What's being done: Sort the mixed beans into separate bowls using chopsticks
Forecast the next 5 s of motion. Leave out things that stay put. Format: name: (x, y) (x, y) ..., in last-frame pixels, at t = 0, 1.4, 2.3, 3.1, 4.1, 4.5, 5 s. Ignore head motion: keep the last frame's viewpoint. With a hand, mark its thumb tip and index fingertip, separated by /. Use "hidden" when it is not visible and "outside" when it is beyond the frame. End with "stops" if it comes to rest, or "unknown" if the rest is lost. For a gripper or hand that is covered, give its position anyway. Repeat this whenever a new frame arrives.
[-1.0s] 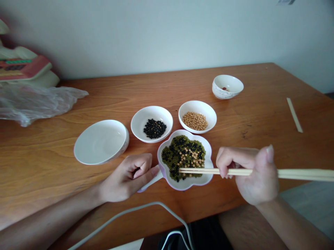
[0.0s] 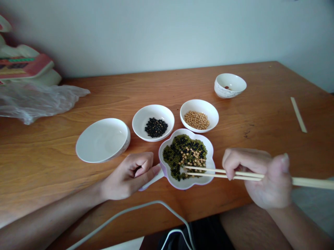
right hand: (287, 158)/(235, 185) (273, 149)/(230, 183) (269, 152)/(228, 184) (284, 152)/(234, 184) (290, 159)/(237, 185) (289, 158)/(236, 186) (283, 155)/(235, 186)

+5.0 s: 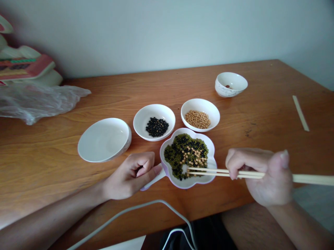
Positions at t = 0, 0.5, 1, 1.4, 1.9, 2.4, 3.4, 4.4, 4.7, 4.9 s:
pair of wooden chopsticks: (257, 175) (262, 175) (300, 169) (311, 123) (276, 127) (248, 146) (251, 163) (240, 156) (239, 152) (242, 155)
right hand: (287, 154)/(237, 185) (321, 155)/(244, 183) unknown

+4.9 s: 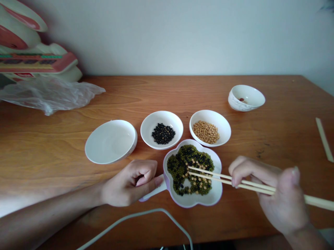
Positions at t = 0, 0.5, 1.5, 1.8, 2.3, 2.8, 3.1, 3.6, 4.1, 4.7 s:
pair of wooden chopsticks: (256, 187) (254, 189) (255, 185) (255, 183) (264, 188) (260, 187) (258, 184) (255, 181) (264, 183) (260, 182)
right hand: (296, 171)/(239, 192) (277, 170)/(236, 193) (266, 165)/(228, 185) (265, 162)/(230, 185) (295, 173)/(235, 188) (284, 171)/(231, 187) (279, 163)/(230, 185) (268, 157)/(229, 182) (277, 155)/(237, 183) (280, 159)/(234, 184)

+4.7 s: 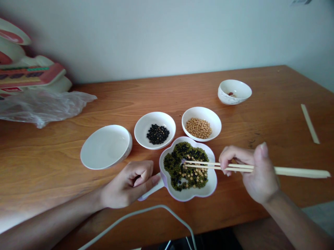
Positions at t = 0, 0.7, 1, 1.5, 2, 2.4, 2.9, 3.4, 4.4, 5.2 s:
pair of wooden chopsticks: (247, 168) (242, 168) (243, 166) (243, 167) (238, 163) (246, 164) (240, 152) (245, 153) (246, 174) (246, 181)
right hand: (261, 145)/(225, 174) (245, 143)/(221, 172) (245, 142)/(222, 171) (249, 141)/(222, 170) (249, 139)/(219, 167) (267, 138)/(225, 166) (228, 150)/(227, 154) (237, 144)/(227, 157) (255, 160)/(227, 177) (250, 167)/(224, 184)

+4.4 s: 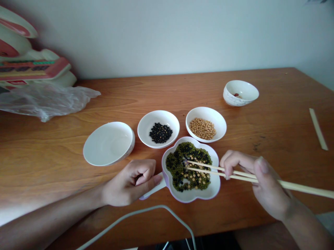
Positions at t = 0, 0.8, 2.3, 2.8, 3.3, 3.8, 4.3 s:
pair of wooden chopsticks: (252, 178) (253, 186) (277, 168) (286, 167) (252, 184) (248, 181) (250, 179)
right hand: (264, 164)/(231, 181) (258, 172)/(229, 187) outside/(283, 178) outside/(272, 169) (269, 170)/(232, 186) (257, 165)/(227, 182) (261, 162)/(228, 182)

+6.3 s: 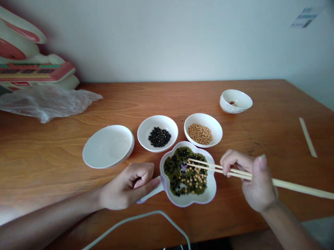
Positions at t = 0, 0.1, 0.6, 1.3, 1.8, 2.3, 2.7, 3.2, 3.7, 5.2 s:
pair of wooden chopsticks: (249, 176) (248, 175) (249, 173) (246, 176) (256, 177) (266, 177) (260, 187) (258, 190) (260, 183) (256, 184)
right hand: (259, 159)/(228, 178) (259, 158)/(228, 178) (260, 155)/(229, 176) (252, 159)/(226, 179) unknown

